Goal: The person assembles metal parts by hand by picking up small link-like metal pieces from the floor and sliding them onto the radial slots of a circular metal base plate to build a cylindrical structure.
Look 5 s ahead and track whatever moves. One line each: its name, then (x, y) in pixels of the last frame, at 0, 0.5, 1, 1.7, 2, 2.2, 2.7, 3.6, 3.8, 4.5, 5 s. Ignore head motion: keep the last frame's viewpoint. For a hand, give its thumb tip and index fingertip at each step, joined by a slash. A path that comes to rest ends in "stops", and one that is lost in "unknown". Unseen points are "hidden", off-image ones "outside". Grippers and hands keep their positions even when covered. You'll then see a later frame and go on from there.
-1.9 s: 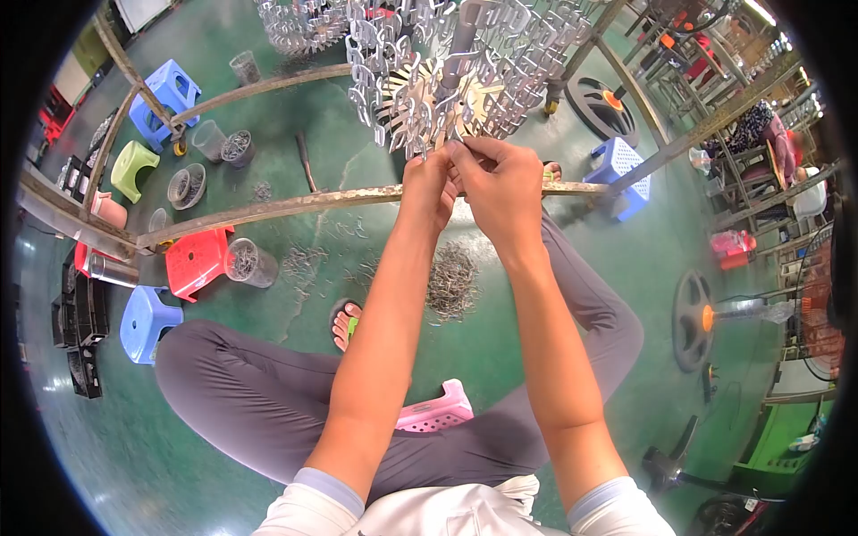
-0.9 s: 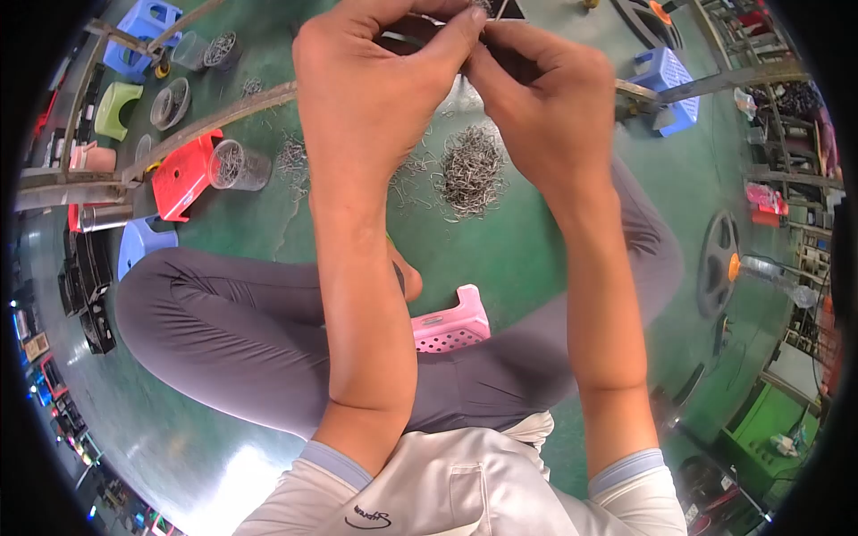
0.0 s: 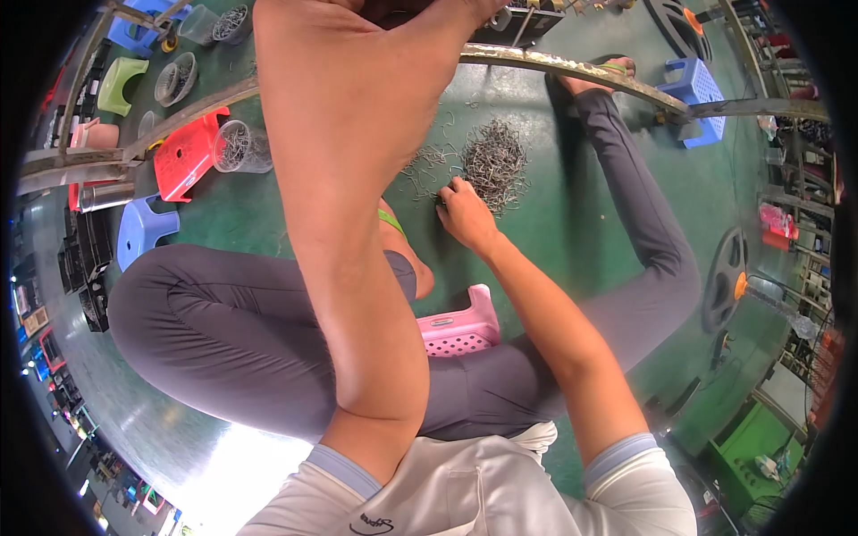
chain of silver metal links: hidden hidden outside outside outside outside (587, 6) outside outside outside outside
small wire hook: hidden hidden hidden (486, 94) (543, 90) (532, 87) (550, 63) hidden hidden hidden hidden
left hand: outside outside outside (535, 27)/(515, 16) (556, 52)/(544, 25) (546, 51)/(532, 24) (525, 79)/(528, 55) outside outside outside outside/(543, 3)
right hand: (443, 207)/(445, 200) (425, 200)/(432, 202) (458, 150)/(460, 150) (485, 101)/(497, 101) (550, 113)/(586, 105) (534, 115)/(559, 99) (567, 73)/(570, 57) outside outside/(573, 4) (583, 15)/(591, 26) (613, 22)/(626, 40)

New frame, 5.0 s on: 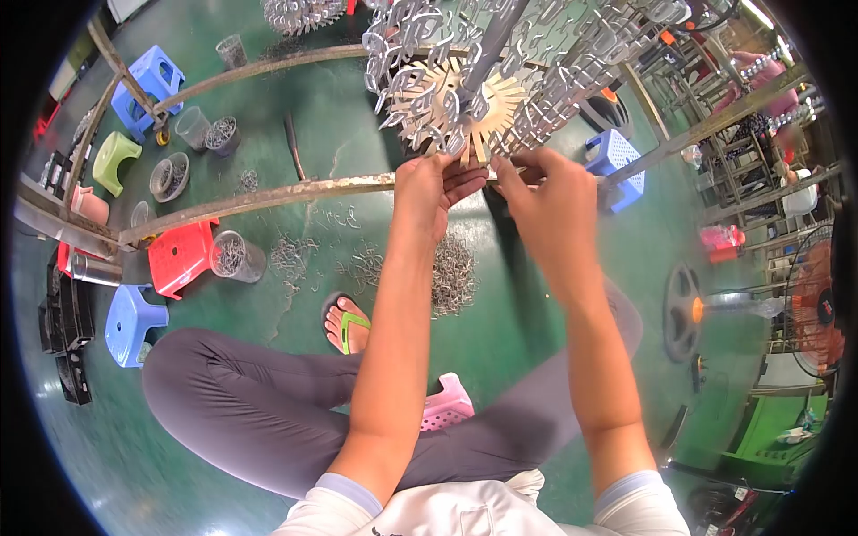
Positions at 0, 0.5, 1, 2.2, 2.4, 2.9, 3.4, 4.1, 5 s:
cylindrical rack of metal links with slotted round base: (472, 78) (486, 50) (457, 80) stops
chain of silver metal links: hidden hidden (474, 128) (483, 112) (477, 120) (481, 120) (470, 126) (478, 134) (459, 128)
left hand: (458, 141)/(467, 146) (451, 141)/(463, 152) (437, 176)/(441, 196) (465, 157)/(455, 147) (469, 159)/(454, 152) (470, 157)/(457, 148) (459, 159)/(448, 143) (461, 166)/(455, 147) (448, 162)/(442, 150)
right hand: (504, 162)/(518, 167) (480, 152)/(482, 162) (474, 168)/(481, 177) (574, 25)/(562, 23) (583, 25)/(582, 27) (611, 28)/(607, 34) (448, 259)/(450, 238) (431, 231)/(436, 230) (435, 230)/(442, 229)

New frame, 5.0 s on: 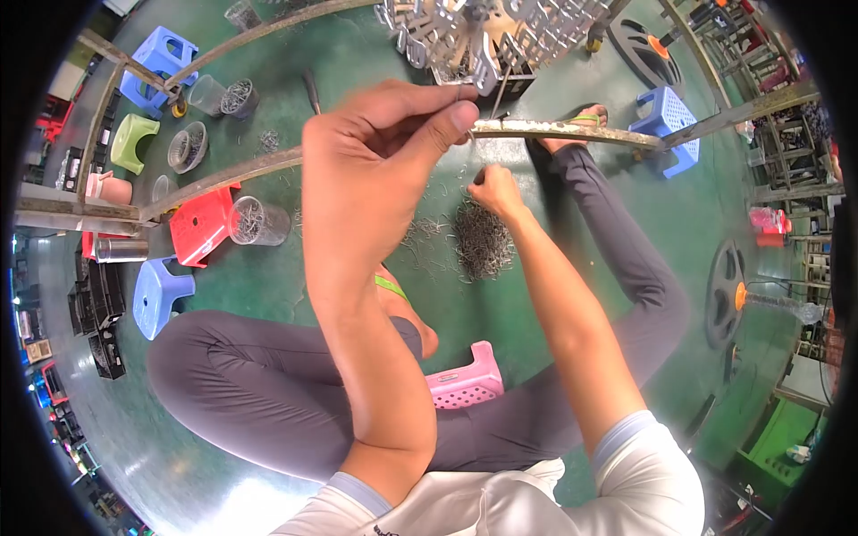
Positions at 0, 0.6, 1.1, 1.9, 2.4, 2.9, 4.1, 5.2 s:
cylindrical rack of metal links with slotted round base: (483, 29) (483, 29) (483, 29) (483, 29) (483, 29) (483, 29) (489, 18) outside
chain of silver metal links: (484, 64) (493, 75) (494, 73) (510, 94) (512, 125) (494, 85) (503, 96) hidden
small wire hook: hidden hidden (473, 166) (499, 163) (492, 171) (489, 132) hidden hidden
left hand: (470, 111)/(463, 95) (471, 125)/(465, 108) (472, 124)/(465, 105) (490, 152)/(490, 131) (481, 184)/(488, 159) (484, 141)/(480, 136) (470, 60)/(478, 60) (460, 77)/(480, 82)
right hand: (472, 186)/(480, 184) (468, 187)/(476, 184) (462, 186)/(471, 184) (512, 179)/(525, 164) (500, 169)/(518, 166) (499, 110)/(517, 117) (520, 77)/(532, 74) (572, 89)/(581, 76)

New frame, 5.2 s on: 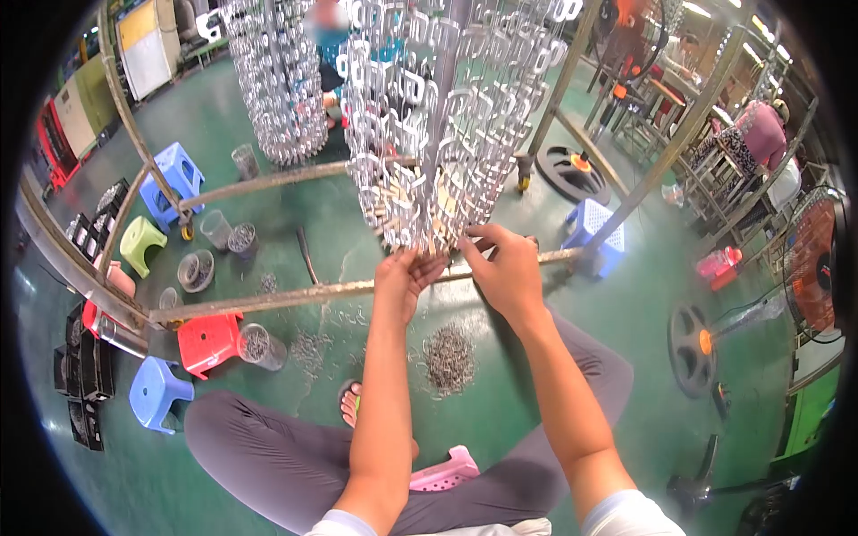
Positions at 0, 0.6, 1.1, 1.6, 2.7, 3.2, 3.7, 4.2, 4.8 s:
cylindrical rack of metal links with slotted round base: (432, 134) (440, 105) (439, 119) (433, 163) (415, 182) stops
chain of silver metal links: hidden hidden hidden hidden (445, 249) (439, 258) (424, 270) (425, 272) (415, 267)
left hand: (411, 243)/(425, 244) (413, 248)/(426, 249) (412, 245)/(426, 251) (416, 254)/(431, 251) (419, 288)/(425, 294) (436, 284)/(429, 274) (421, 294)/(411, 285) (422, 295)/(414, 287) (415, 293)/(409, 286)
right hand: (468, 243)/(475, 232) (514, 160)/(520, 154) (500, 165)/(506, 159) (503, 199)/(507, 192) (442, 277)/(449, 278) (434, 302)/(442, 294) (428, 380)/(427, 377) (419, 384)/(419, 384) (439, 372)/(438, 361)

